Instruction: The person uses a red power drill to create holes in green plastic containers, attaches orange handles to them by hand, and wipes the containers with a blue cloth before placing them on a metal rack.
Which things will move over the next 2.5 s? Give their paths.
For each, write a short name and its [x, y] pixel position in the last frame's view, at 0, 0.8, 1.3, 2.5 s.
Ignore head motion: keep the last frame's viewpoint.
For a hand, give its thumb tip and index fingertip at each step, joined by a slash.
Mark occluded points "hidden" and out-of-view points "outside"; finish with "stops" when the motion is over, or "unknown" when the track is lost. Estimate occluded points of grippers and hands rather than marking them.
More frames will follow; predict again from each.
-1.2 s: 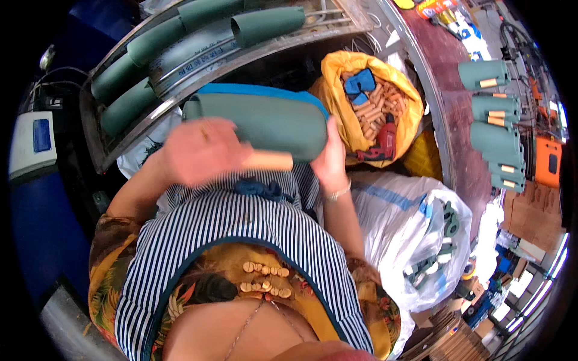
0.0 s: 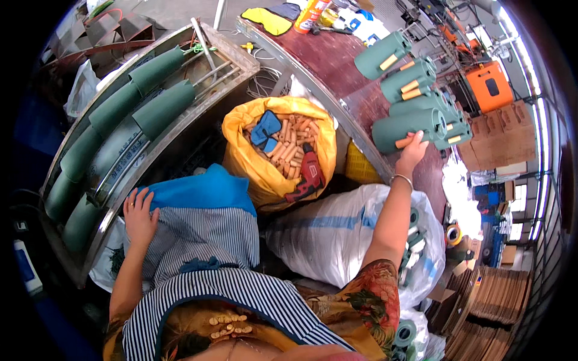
green plastic container: [408, 129] [397, 120] stops
orange handle: [406, 142] [395, 118] stops
left hand: [155, 211]/[150, 194] [150, 193]/[148, 194] [123, 309]/[120, 310] [135, 343]/[132, 333]
right hand: [420, 131]/[416, 133] [238, 165]/[225, 149] unknown

